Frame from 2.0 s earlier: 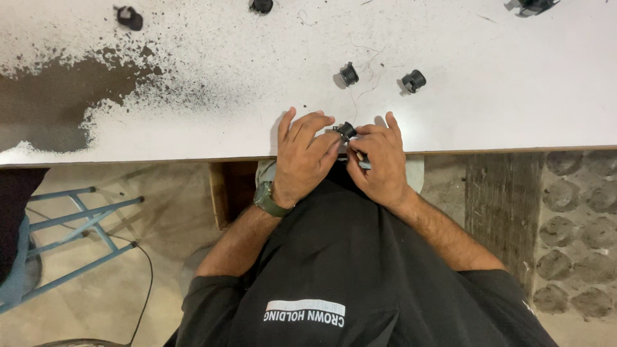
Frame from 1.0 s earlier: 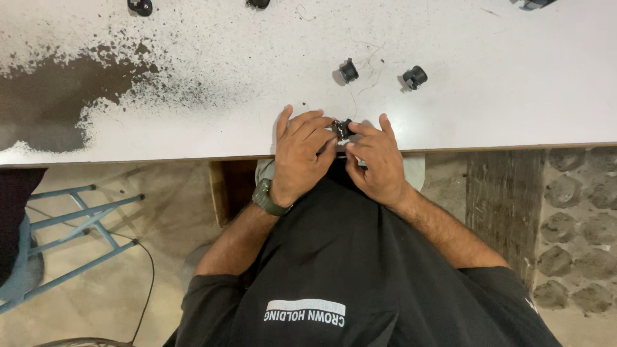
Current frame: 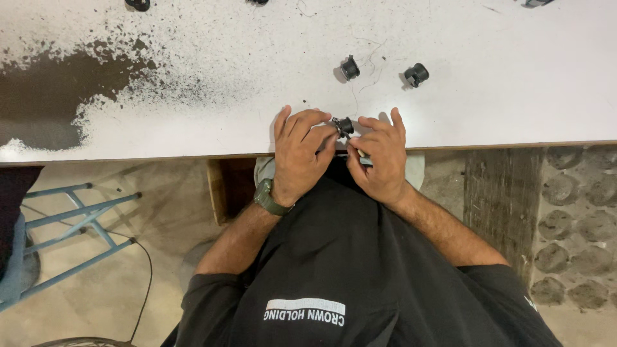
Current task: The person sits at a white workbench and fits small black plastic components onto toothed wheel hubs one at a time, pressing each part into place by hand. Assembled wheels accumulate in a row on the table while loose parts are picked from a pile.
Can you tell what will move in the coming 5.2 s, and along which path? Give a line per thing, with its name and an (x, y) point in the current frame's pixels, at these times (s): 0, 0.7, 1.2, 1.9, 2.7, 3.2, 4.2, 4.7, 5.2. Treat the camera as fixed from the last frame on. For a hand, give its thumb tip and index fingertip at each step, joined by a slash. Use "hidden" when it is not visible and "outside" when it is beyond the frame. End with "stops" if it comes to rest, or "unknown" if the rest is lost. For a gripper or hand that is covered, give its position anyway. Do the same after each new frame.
small black plastic coil bobbin: (344, 126) (343, 124) (343, 124) (343, 125) (342, 127) (342, 124) (336, 136) (338, 131) (339, 130)
small blade cutter with taped handle: (362, 156) (360, 157) (360, 157) (359, 158) (357, 159) (367, 106) (350, 117) stops
left hand: (332, 138)/(332, 132) (333, 139)/(334, 136) (329, 137)/(330, 133) (334, 136)/(335, 133) (330, 139)/(332, 133) (323, 135)/(322, 132) (322, 140)/(321, 134) (323, 148)/(319, 131) (325, 140)/(326, 136)
right hand: (351, 146)/(354, 143) (349, 145)/(351, 139) (350, 144)/(351, 140) (348, 148)/(350, 142) (350, 146)/(347, 144) (349, 140)/(358, 118) (341, 146)/(344, 127) stops

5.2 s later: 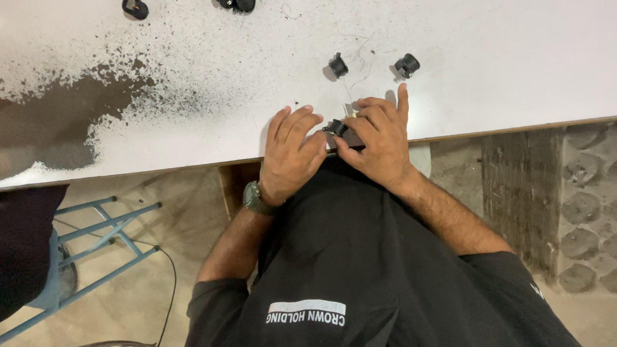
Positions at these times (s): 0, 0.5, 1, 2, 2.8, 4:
small black plastic coil bobbin: (336, 128) (336, 128) (340, 126) (395, 74) stops
small black plastic coil bobbin: (337, 66) (337, 66) (337, 66) (336, 62) (333, 123) (330, 123)
small blade cutter with taped handle: (351, 113) (349, 111) (361, 151) (401, 103) (351, 104) (353, 150)
left hand: (323, 140)/(322, 136) (322, 132)/(319, 127) (331, 136)/(326, 133) (349, 77)/(323, 77) (314, 128)/(315, 114) (324, 137)/(321, 130)
right hand: (338, 140)/(346, 124) (339, 139)/(345, 123) (351, 146)/(353, 137) (398, 114)/(400, 106) (339, 136)/(342, 116) (343, 142)/(343, 133)

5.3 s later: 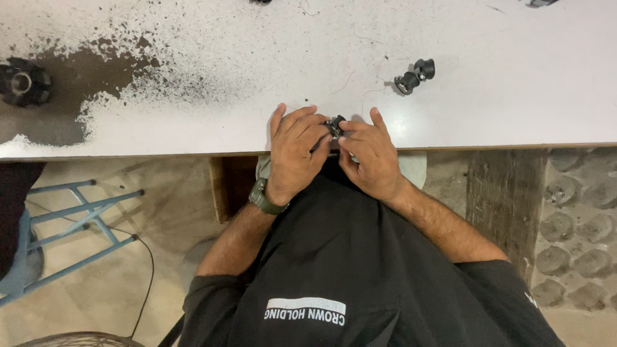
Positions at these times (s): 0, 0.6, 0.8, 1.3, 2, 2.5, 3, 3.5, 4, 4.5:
small black plastic coil bobbin: (335, 126) (338, 124) (336, 125) (337, 129) (340, 124) (346, 116) (398, 60) stops
small black plastic coil bobbin: outside outside outside outside hidden hidden outside (343, 123) (352, 126) (352, 129)
small blade cutter with taped handle: (353, 158) (361, 106) (354, 110) (350, 113) (356, 154) (362, 148) (369, 113) (364, 106) (366, 113) (365, 157)
left hand: (326, 137)/(326, 133) (324, 133)/(320, 115) (321, 132)/(321, 125) (324, 133)/(326, 126) (328, 134)/(323, 130) (329, 125)/(326, 124) outside (351, 136)/(342, 113) (337, 135)/(340, 127) (337, 140)/(339, 134)
right hand: (344, 144)/(343, 144) (344, 139)/(351, 117) (339, 136)/(345, 117) (338, 142)/(342, 124) (346, 146)/(348, 139) (354, 131)/(352, 126) (374, 130)/(366, 123) (347, 138)/(354, 112) (348, 139)/(360, 120) (357, 149)/(359, 142)

